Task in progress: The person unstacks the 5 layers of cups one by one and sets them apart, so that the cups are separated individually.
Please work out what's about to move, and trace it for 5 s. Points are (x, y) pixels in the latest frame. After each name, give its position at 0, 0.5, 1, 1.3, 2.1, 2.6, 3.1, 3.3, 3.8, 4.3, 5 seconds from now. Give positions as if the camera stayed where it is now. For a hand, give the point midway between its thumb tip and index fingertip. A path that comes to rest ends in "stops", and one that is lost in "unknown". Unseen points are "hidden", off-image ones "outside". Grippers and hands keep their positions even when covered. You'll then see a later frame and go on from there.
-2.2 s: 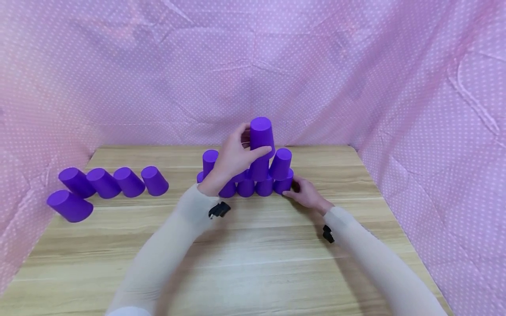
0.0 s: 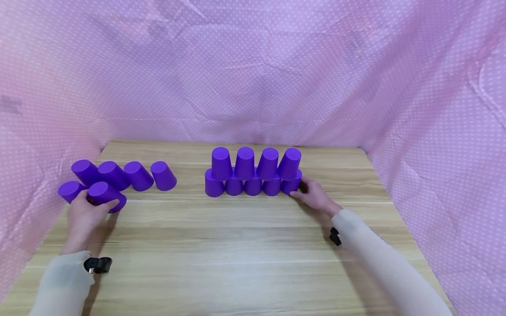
purple plastic cup: (221, 163) (221, 163) (221, 163) (221, 163) (222, 162) (216, 163) (182, 176) (170, 182) (154, 195) (141, 197) (134, 196)
left hand: (102, 198) (97, 190) (129, 170) (181, 171) (219, 160) (212, 161) (176, 171) (163, 176) (144, 189) (131, 193) (123, 193)

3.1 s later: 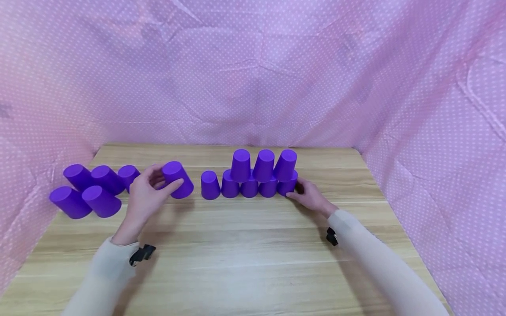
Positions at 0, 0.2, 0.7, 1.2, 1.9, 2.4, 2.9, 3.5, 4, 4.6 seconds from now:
purple plastic cup: (178, 179) (166, 186) (149, 198) (136, 201) (129, 200) stops
purple plastic cup: (240, 166) (240, 166) (240, 166) (240, 166) (240, 166) (240, 166) (240, 166) (241, 164) (235, 165) (202, 165)
left hand: (171, 174) (158, 180) (139, 193) (125, 197) (117, 198) (125, 175) (206, 164) (239, 162) (236, 163) (201, 164)

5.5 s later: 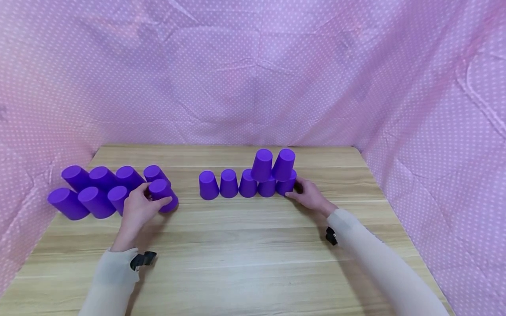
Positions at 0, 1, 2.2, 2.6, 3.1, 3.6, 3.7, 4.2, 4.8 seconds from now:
purple plastic cup: (164, 195) (150, 197) stops
purple plastic cup: (262, 165) (262, 165) (262, 165) (262, 165) (262, 164) (254, 163) (248, 163) (212, 165) (136, 165)
left hand: (158, 193) (141, 197) (216, 167) (251, 165) (263, 162) (252, 161) (246, 161) (208, 162) (132, 159)

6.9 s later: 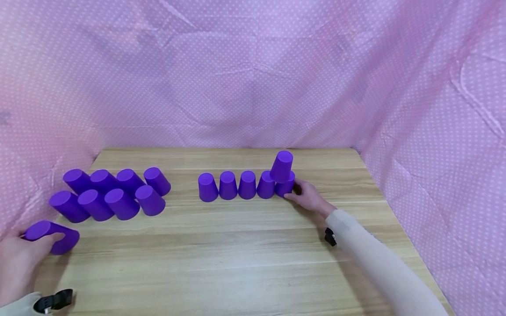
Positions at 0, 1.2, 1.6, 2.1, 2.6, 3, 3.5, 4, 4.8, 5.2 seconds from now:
purple plastic cup: (54, 238) (43, 237) stops
purple plastic cup: (281, 167) (281, 167) (281, 167) (281, 167) (282, 164) (279, 165) (251, 175) (205, 180) (132, 195) (107, 212)
left hand: (39, 232) (121, 179) (222, 172) (278, 164) (285, 161) (282, 163) (252, 170) (204, 175) (126, 189) (101, 208)

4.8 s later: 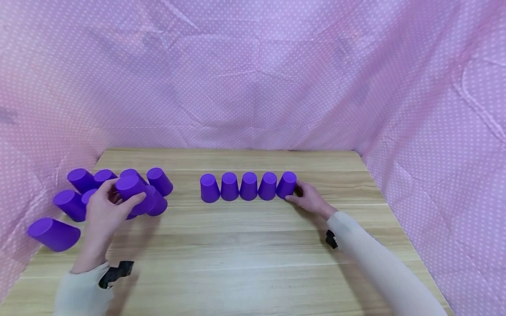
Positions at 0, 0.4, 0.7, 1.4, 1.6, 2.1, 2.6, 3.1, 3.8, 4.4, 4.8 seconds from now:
purple plastic cup: (136, 195) (111, 211) (103, 221) (97, 229) (96, 229) (86, 231) stops
purple plastic cup: (210, 188) (210, 188) (210, 188) (210, 188) (210, 188) (210, 188) (210, 188) (210, 188) (198, 203) (160, 227) (134, 230)
left hand: (130, 189) (104, 207) (93, 218) (83, 226) (80, 225) (85, 204) (148, 180) (202, 181) (195, 195) (156, 218) (128, 223)

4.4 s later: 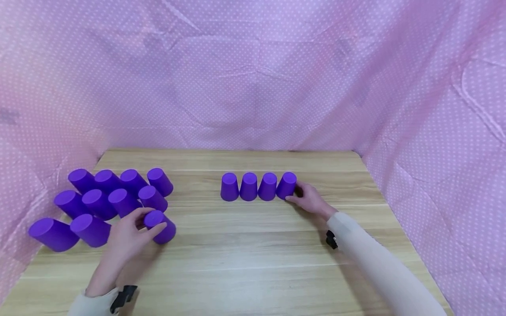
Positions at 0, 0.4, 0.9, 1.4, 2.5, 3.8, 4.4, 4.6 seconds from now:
purple plastic cup: (161, 226) (134, 231) (122, 231) (115, 224) stops
purple plastic cup: (229, 187) (229, 187) (229, 187) (229, 187) (230, 186) (185, 214) (153, 224) (153, 223)
left hand: (156, 218) (129, 223) (113, 223) (112, 215) (228, 181) (178, 209) (144, 221) (142, 219)

